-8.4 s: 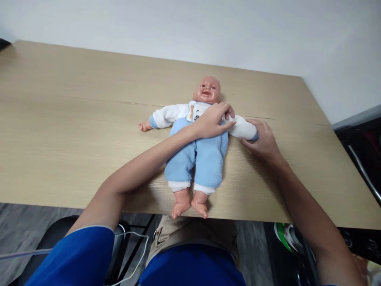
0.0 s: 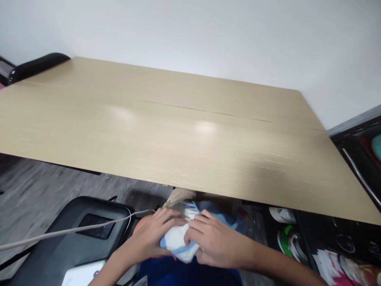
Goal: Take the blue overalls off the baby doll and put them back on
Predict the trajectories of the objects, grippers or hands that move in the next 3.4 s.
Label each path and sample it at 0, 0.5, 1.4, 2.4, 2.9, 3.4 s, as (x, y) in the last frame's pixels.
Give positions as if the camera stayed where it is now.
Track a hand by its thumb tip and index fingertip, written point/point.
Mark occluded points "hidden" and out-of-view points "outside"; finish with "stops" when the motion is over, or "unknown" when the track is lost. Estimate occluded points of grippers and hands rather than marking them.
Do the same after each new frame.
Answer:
baby doll in white top: (180, 237) (186, 228) (182, 235) (192, 245) (189, 246) (187, 246)
blue overalls: (214, 222) (214, 214) (217, 236) (220, 238) (221, 238) (220, 241)
right hand: (190, 254)/(187, 244) (222, 239)/(225, 254) (188, 216)/(185, 211) unknown

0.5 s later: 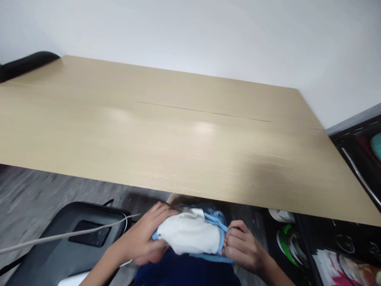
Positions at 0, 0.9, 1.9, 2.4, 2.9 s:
baby doll in white top: (185, 234) (180, 241) (190, 252) (188, 252) (186, 252)
blue overalls: (213, 222) (217, 245) (219, 244) stops
right hand: (222, 245)/(224, 261) (186, 221)/(184, 215) unknown

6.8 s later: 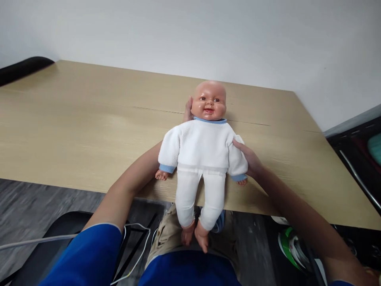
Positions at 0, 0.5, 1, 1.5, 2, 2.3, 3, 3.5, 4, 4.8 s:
baby doll in white top: (203, 159) (204, 143) (203, 137) (204, 134) (204, 133) (204, 133) (204, 132) (206, 128) stops
blue overalls: (220, 221) (220, 221) (220, 221) (220, 221) (220, 221) (220, 221) (220, 221) (220, 221) (220, 221) (221, 254)
right hand: (227, 139)/(222, 142) (229, 141)/(232, 130) (226, 145)/(229, 140) (227, 144)/(231, 140) (227, 147)/(231, 140) (226, 147)/(231, 140) (227, 147)/(231, 139) (240, 137)/(248, 124) (241, 225)/(249, 225) (219, 214)/(218, 201)

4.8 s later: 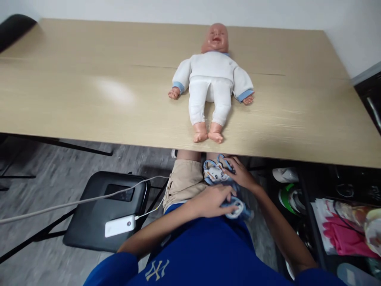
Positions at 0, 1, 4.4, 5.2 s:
blue overalls: (225, 187) (234, 184) (210, 93) (210, 121)
left hand: (237, 208)/(233, 197) (236, 189)/(228, 184) (204, 112)/(197, 107) (198, 138)/(195, 131)
right hand: (224, 169)/(223, 160) (235, 190)/(238, 184) (215, 129)/(216, 114) (218, 131)/(225, 126)

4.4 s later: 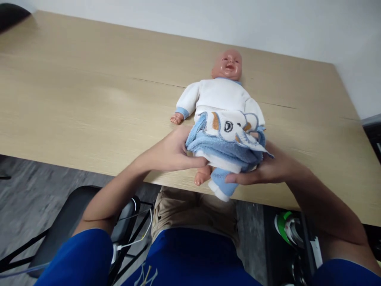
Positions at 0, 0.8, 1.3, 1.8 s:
blue overalls: (226, 149) (220, 172) (217, 145) (210, 158)
left hand: (214, 162)/(205, 152) (202, 180)/(199, 170) (201, 148)/(201, 140) (194, 157)/(193, 147)
right hand: (225, 180)/(226, 160) (227, 178)/(236, 176) (219, 145)/(223, 141) (210, 158)/(214, 151)

